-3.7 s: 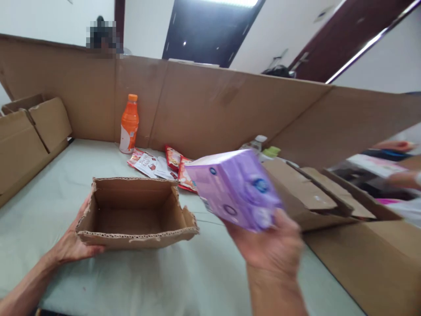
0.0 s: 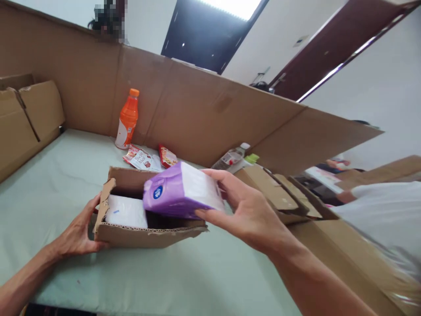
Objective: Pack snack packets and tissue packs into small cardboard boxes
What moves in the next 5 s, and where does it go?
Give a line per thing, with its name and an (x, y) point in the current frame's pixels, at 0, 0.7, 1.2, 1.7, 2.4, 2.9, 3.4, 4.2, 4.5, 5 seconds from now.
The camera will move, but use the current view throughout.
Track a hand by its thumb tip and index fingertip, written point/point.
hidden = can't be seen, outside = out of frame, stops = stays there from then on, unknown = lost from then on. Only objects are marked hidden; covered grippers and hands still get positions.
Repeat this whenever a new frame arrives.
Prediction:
small cardboard box with torn flaps: (148, 215) (143, 214) (143, 215) (143, 217) (143, 215) (125, 211) (184, 225) (315, 251) (299, 248) (299, 248)
purple tissue pack: (182, 191) (157, 217) (163, 208) (163, 208) (163, 208) hidden hidden hidden hidden hidden
left hand: (109, 241)/(102, 190) (108, 241)/(100, 192) (105, 238)/(99, 193) (104, 228)/(102, 196) (106, 213)/(102, 185) unknown
right hand: (193, 207)/(191, 177) (175, 213)/(163, 210) (192, 241)/(190, 211) (177, 230)/(177, 213) (179, 207)/(184, 180) (159, 235)/(153, 191) (225, 260)/(222, 223) (293, 258)/(296, 247) (190, 203)/(199, 188) unknown

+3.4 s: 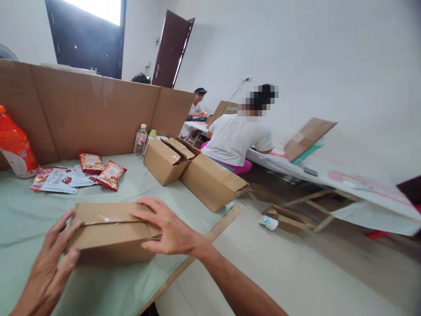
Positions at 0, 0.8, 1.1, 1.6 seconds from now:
small cardboard box with torn flaps: (113, 234) (197, 190) (191, 193) (191, 193)
right hand: (144, 245)/(131, 215) (185, 205)/(186, 195) (123, 203)/(126, 186) unknown

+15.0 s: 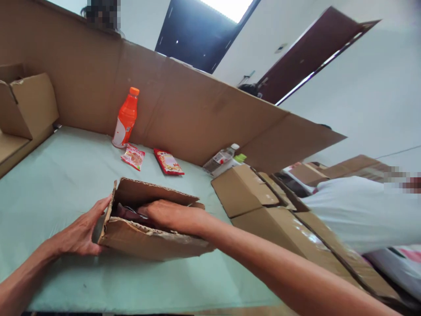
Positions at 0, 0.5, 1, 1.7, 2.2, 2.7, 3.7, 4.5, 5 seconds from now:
small taped cardboard box: hidden (158, 225) (157, 226) (161, 228) (160, 228) (152, 226) (144, 220) (215, 195) (224, 179)
white snack packet: (130, 213) (158, 217) (158, 217) (158, 217) (158, 217) (158, 217) hidden hidden hidden
right hand: (147, 223)/(142, 229) (231, 250)/(218, 218) (210, 243)/(211, 221) (209, 261)/(202, 255) (206, 260)/(205, 245) (191, 245)/(199, 219) (170, 262)/(164, 213) (230, 214)/(236, 195) (231, 185)/(242, 177)

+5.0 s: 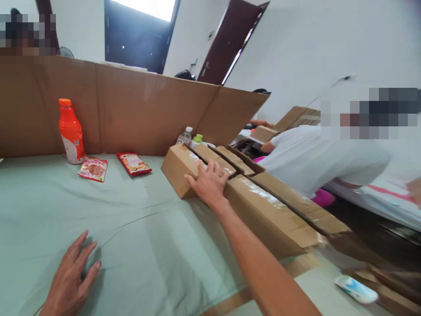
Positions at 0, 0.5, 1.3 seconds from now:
left hand: (92, 261)/(96, 245) (91, 291)/(101, 265) outside
right hand: (188, 175)/(196, 164) (112, 236)/(108, 221) (106, 254)/(96, 239)

